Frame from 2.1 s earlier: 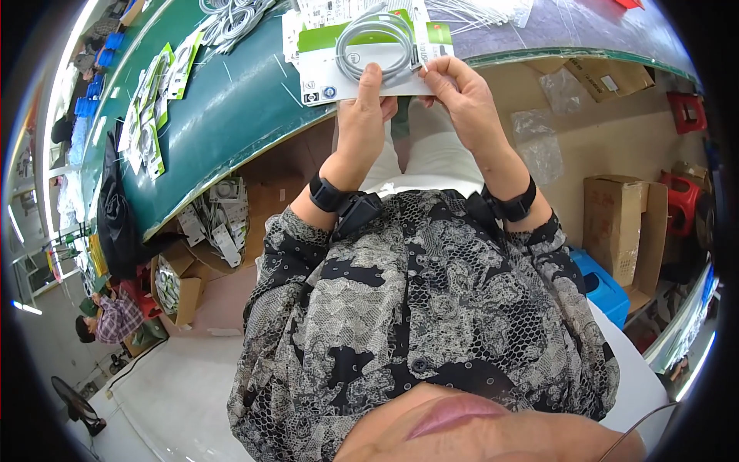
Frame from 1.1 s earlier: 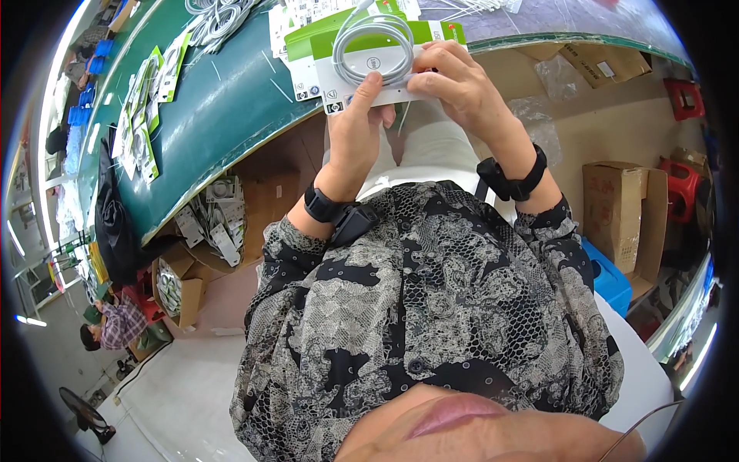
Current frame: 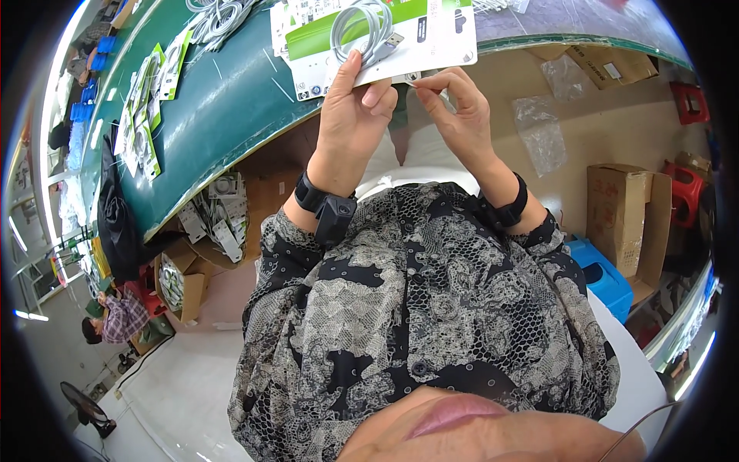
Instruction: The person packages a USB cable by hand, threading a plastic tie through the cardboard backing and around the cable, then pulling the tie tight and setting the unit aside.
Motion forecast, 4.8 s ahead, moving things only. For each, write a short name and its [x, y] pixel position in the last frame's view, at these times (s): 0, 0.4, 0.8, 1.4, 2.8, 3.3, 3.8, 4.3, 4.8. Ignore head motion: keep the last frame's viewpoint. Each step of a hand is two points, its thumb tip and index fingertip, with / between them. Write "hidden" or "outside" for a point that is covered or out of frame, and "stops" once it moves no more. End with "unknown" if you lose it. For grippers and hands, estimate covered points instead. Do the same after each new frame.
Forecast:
green and white backing card: [398, 37] [344, 23] [311, 21] [311, 19] [417, 50] [433, 46] [440, 47] [429, 50] [421, 51]
coiled white USB cable: [361, 32] [327, 17] hidden hidden [395, 36] [410, 32] [438, 35] [427, 44] [422, 51]
white plastic zip tie: [409, 83] [377, 73] [363, 61] [359, 66] hidden [431, 99] [433, 107] [436, 92] [437, 103]
left hand: [348, 53]/[366, 52] [324, 46]/[341, 45] [314, 44]/[325, 45] [319, 46]/[326, 44] [393, 63]/[400, 51] [403, 66]/[420, 61] [409, 71]/[423, 65] [410, 79]/[417, 65] [417, 82]/[413, 64]
right hand: [422, 90]/[418, 85] [421, 85]/[416, 76] [410, 73]/[406, 66] [405, 75]/[402, 70] [429, 87]/[424, 80] [445, 90]/[442, 82] [450, 102]/[443, 91] [446, 93]/[442, 86] [445, 94]/[445, 91]

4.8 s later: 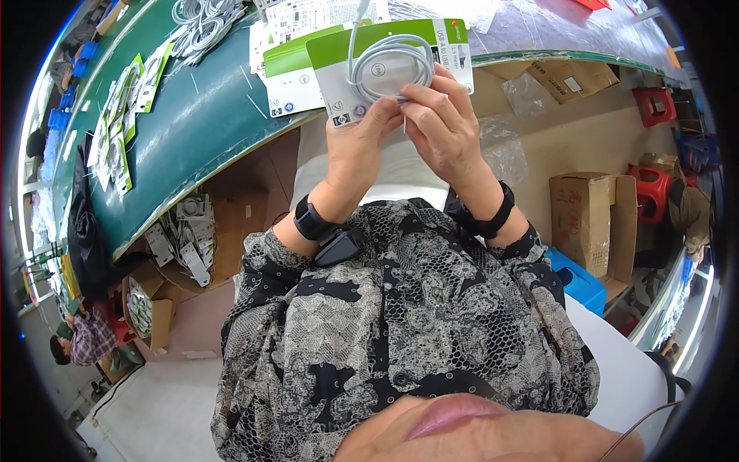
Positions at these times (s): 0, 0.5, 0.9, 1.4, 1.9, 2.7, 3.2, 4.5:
green and white backing card: [390, 69] [415, 83] [440, 107] [378, 37] [427, 97] [449, 130] [457, 142] [377, 61]
coiled white USB cable: [391, 69] [436, 100] [487, 126] [393, 48] [457, 112] [490, 165] [511, 196] [383, 65]
white plastic zip tie: [404, 118] [400, 107] [396, 98] [391, 87] [396, 92] [403, 101] hidden [402, 139]
left hand: [385, 98]/[382, 82] [396, 115]/[391, 92] [412, 131]/[413, 98] [373, 75]/[363, 60] [410, 120]/[400, 91] [418, 152]/[418, 125] [414, 151]/[426, 130] [372, 91]/[365, 77]
right hand: [411, 110]/[411, 106] [415, 115]/[422, 108] [411, 134]/[410, 116] [396, 96]/[400, 88] [407, 105]/[399, 89] [439, 115]/[391, 93] [440, 106]/[388, 99] [408, 128]/[397, 110]

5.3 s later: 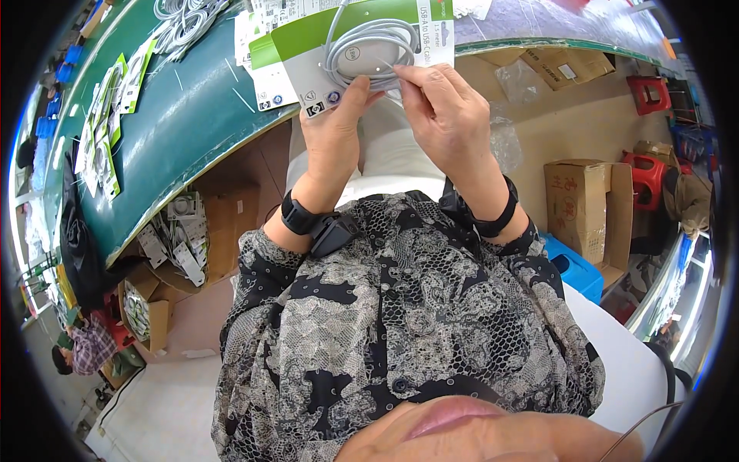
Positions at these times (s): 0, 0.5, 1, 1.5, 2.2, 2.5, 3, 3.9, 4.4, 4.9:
green and white backing card: [367, 53] [366, 53] [371, 55] [351, 50] [396, 74] [389, 70] [384, 65] [386, 76] [404, 102] [398, 179]
coiled white USB cable: [371, 54] [377, 56] [384, 62] [348, 48] [387, 70] [380, 68] [375, 54] [375, 75] [395, 116] [395, 195]
white plastic zip tie: [388, 74] [389, 80] [392, 76] [373, 82] [394, 104] [387, 101] [378, 89] [406, 93] hidden hidden
left hand: [362, 80]/[355, 60] [365, 80]/[353, 67] [372, 88]/[360, 80] [347, 76]/[341, 58] [372, 98]/[373, 69] [361, 96]/[362, 76] [357, 82]/[357, 71] [329, 95]/[357, 79] [358, 116]/[371, 106] [367, 178]/[377, 172]
right hand: [408, 81]/[405, 70] [411, 88]/[405, 76] [407, 85]/[405, 74] [444, 72]/[445, 66] [404, 100]/[399, 87] [390, 104]/[385, 100] [400, 105]/[393, 91] [440, 65]/[420, 69] [393, 106]/[386, 85] [388, 173]/[389, 165]

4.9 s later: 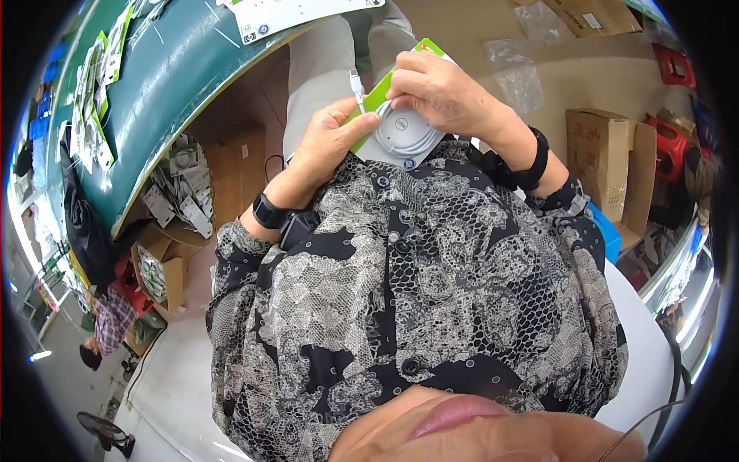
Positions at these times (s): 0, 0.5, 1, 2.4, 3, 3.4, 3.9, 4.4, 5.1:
green and white backing card: [410, 110] [380, 54] [385, 90] [361, 126] [367, 124] [373, 48] [366, 29] [377, 32] [365, 35]
coiled white USB cable: [406, 127] [384, 63] [388, 90] [375, 140] [375, 147] [393, 55] [403, 34] [406, 42] [398, 46]
left hand: [373, 108]/[385, 103] [351, 75]/[359, 68] [359, 122]/[346, 89] [357, 191]/[355, 171] [343, 181]/[350, 162] [347, 106]/[347, 70] [376, 76]/[378, 55] [365, 67]/[373, 45] [358, 67]/[359, 40]
right hand: [397, 103]/[399, 93] [377, 104]/[383, 86] [392, 132]/[399, 113] [399, 181]/[400, 168] [403, 186]/[406, 167] [409, 100]/[412, 78] [396, 66]/[396, 42] [396, 84]/[398, 60] [399, 88]/[398, 60]

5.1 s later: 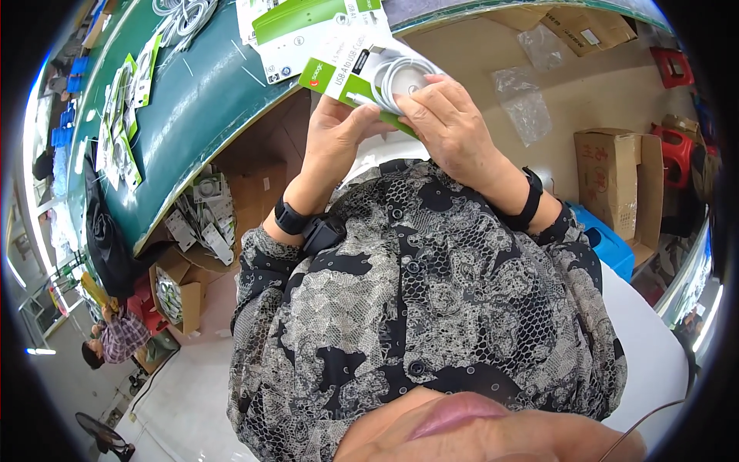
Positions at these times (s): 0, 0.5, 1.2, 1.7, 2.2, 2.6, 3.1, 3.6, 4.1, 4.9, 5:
green and white backing card: [375, 76] [410, 110] [383, 93] [384, 87] [379, 87] [380, 85] [358, 79] [337, 36] [339, 26] [318, 27] [315, 29]
coiled white USB cable: [404, 85] [430, 133] [407, 102] [404, 95] [408, 85] [407, 80] [384, 77] [369, 29] [357, 19] [311, 25] [308, 27]
left hand: [370, 105]/[370, 81] [392, 129]/[398, 106] [386, 111]/[384, 91] [381, 110]/[382, 99] [376, 107]/[378, 84] [379, 102]/[381, 80] [350, 94]/[346, 72] [334, 53]/[324, 32] [318, 46]/[322, 29] [282, 56]/[294, 37] [277, 58]/[289, 40]
right hand: [407, 123]/[404, 98] [421, 133]/[402, 120] [407, 114]/[411, 103] [406, 127]/[406, 113] [415, 116]/[412, 60] [414, 109]/[406, 62] outside outside outside outside outside

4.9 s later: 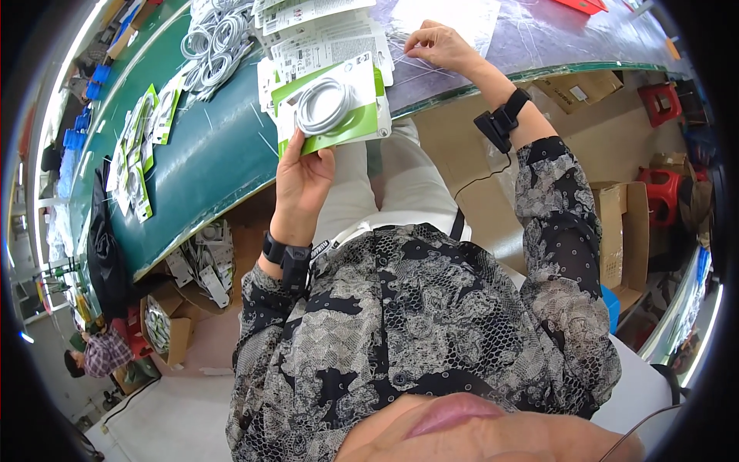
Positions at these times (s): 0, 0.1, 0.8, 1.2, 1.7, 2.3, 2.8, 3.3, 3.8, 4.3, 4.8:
green and white backing card: [329, 107] [327, 109] [324, 72] [291, 77] [287, 85] [368, 81] [336, 104] [340, 120] [346, 111] [365, 119] [417, 149]
coiled white USB cable: [323, 105] [321, 107] [310, 70] [269, 84] [310, 83] [353, 85] [369, 99] [372, 113] [366, 109] [387, 110] hidden
white plastic zip tie: [413, 51] [414, 50] [364, 91] [329, 109] [318, 125] [340, 133] [355, 144] [365, 165] [364, 163] [373, 147] hidden
left hand: [297, 132]/[308, 114] [292, 133]/[304, 116] [292, 103]/[307, 95] [294, 112]/[302, 110] [294, 118]/[300, 116] [320, 117]/[348, 101] [331, 129]/[329, 100] [346, 145]/[346, 121] [341, 140]/[347, 119] [347, 143]/[341, 120] [382, 156]/[379, 132]
right hand: [412, 48]/[407, 46] [413, 50]/[410, 47] [391, 92]/[389, 83] [362, 109]/[358, 104] [348, 123]/[345, 119] [383, 120]/[378, 105] [432, 104]/[444, 77] [375, 150]/[366, 133] [387, 149]/[370, 136] [387, 152]/[381, 146] [390, 145]/[388, 135]

